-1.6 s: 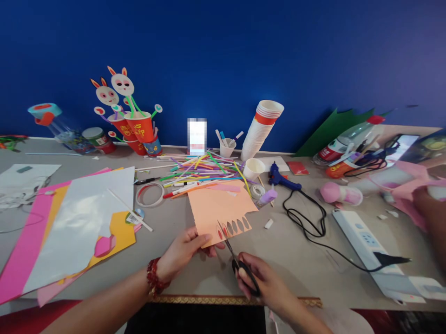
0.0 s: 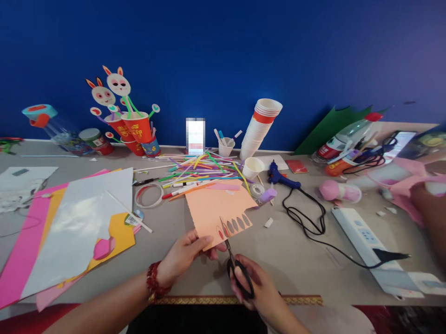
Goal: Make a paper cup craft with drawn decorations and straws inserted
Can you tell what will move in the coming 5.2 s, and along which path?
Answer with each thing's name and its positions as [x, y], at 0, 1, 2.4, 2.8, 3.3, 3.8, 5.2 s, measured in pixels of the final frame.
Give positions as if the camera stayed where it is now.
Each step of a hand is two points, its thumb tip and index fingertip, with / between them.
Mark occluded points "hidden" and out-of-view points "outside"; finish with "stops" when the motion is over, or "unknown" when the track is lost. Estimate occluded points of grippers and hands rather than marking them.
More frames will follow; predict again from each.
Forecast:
left hand: [213, 236]/[221, 240] [214, 237]/[221, 243] [215, 238]/[222, 252] [215, 238]/[222, 254] [216, 238]/[223, 253] [216, 237]/[221, 250] [212, 234]/[219, 245]
right hand: [232, 264]/[234, 275] [230, 263]/[233, 276] [226, 258]/[227, 270] [226, 260]/[224, 269] [225, 257]/[224, 266] [224, 254]/[226, 266] [228, 260]/[223, 273]

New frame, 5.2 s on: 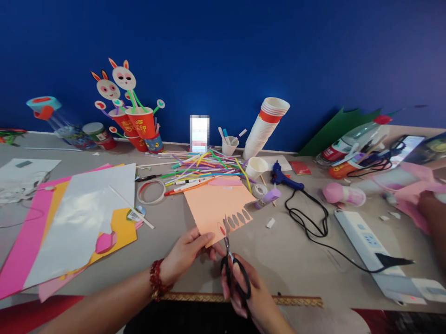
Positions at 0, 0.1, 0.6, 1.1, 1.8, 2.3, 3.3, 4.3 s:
black-handled scissors: [229, 255] [229, 255] [231, 255] [232, 256] [234, 254] [234, 252] [236, 251] [240, 243]
right hand: [230, 259]/[225, 272] [229, 259]/[225, 272] [231, 258]/[226, 272] [231, 258]/[227, 273] [233, 259]/[237, 272] [235, 259]/[242, 271] [236, 256]/[246, 267] [238, 246]/[250, 252]

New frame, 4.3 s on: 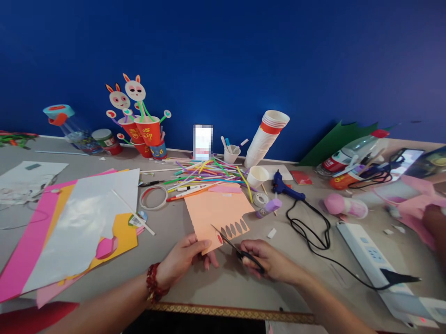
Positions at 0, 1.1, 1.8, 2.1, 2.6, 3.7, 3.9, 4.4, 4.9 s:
black-handled scissors: [240, 252] [237, 265] [236, 264] [235, 264] [235, 264] [230, 263] [229, 263] stops
right hand: [239, 256]/[251, 263] [234, 273]/[247, 277] [233, 272]/[247, 275] [233, 271]/[247, 276] [232, 270]/[247, 275] [232, 271]/[235, 278] [232, 273]/[235, 279] [228, 269]/[229, 279] [227, 267]/[228, 277]

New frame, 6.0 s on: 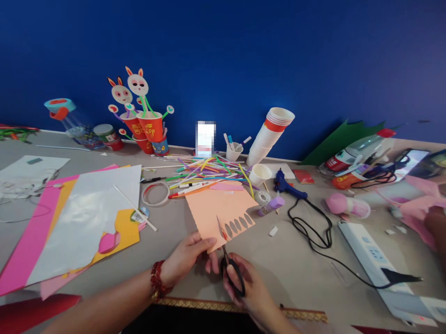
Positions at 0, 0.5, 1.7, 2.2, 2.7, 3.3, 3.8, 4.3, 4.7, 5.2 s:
peach paper sheet with cut-outs: [219, 212] [218, 212] [217, 211] [216, 209] [216, 211] [216, 213] [209, 212] [209, 206] stops
black-handled scissors: [226, 256] [225, 256] [227, 261] [260, 252] [253, 247] [258, 252] [258, 252] [258, 252] [256, 250] [263, 254]
small peach and red paper ear cut-out: hidden hidden [221, 231] [220, 230] [219, 234] [221, 236] [227, 253] [215, 249] [211, 232] [216, 225]
left hand: [219, 236]/[218, 263] [220, 236]/[218, 266] [215, 234]/[219, 250] [213, 232]/[215, 248] [211, 236]/[214, 251] [212, 228]/[218, 236] [206, 223]/[204, 221] [216, 252]/[216, 255] [216, 229]/[210, 237] [220, 223]/[215, 230]
right hand: [224, 261]/[225, 272] [224, 259]/[219, 271] [228, 267]/[226, 277] [274, 267]/[268, 255] [251, 251]/[248, 247] [220, 235]/[221, 245] [227, 256]/[230, 262] [218, 253]/[214, 264] [270, 263]/[266, 254] [269, 267]/[268, 269]

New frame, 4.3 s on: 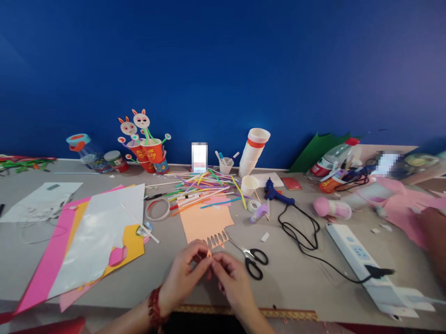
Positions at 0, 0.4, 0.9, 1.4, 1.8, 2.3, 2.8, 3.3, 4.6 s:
black-handled scissors: [246, 253] [248, 255] [250, 256] [224, 251] [222, 249] [221, 254] [224, 256] stops
small peach and red paper ear cut-out: [209, 254] [205, 239] [209, 232] [213, 230] [212, 230] [212, 234] stops
left hand: [209, 256]/[210, 259] [209, 236]/[205, 244] [211, 230]/[208, 237] [215, 227]/[212, 234] [214, 228]/[210, 235] [214, 232]/[211, 238] stops
right hand: [211, 257]/[209, 268] [261, 266]/[258, 259] [255, 267]/[257, 271] [221, 261]/[227, 266] [217, 259]/[226, 264] [217, 262]/[227, 269] [219, 265]/[232, 273] [223, 270]/[231, 273] [222, 265]/[234, 273]

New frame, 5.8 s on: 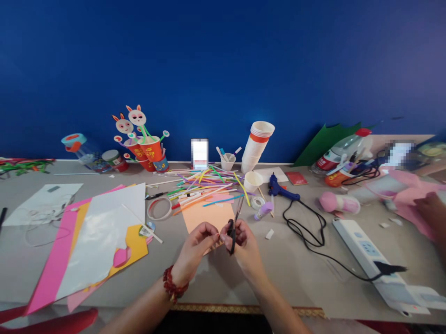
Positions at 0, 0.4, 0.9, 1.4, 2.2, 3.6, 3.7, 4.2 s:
black-handled scissors: [233, 227] [224, 250] [224, 248] [224, 248] [224, 250] [228, 258] stops
small peach and red paper ear cut-out: [220, 236] [215, 225] [216, 228] [217, 229] [217, 229] [215, 236] stops
right hand: [220, 234]/[228, 232] [219, 266]/[228, 264] [220, 260]/[228, 261] [220, 260]/[228, 262] [221, 260]/[230, 264] [223, 269]/[235, 272] stops

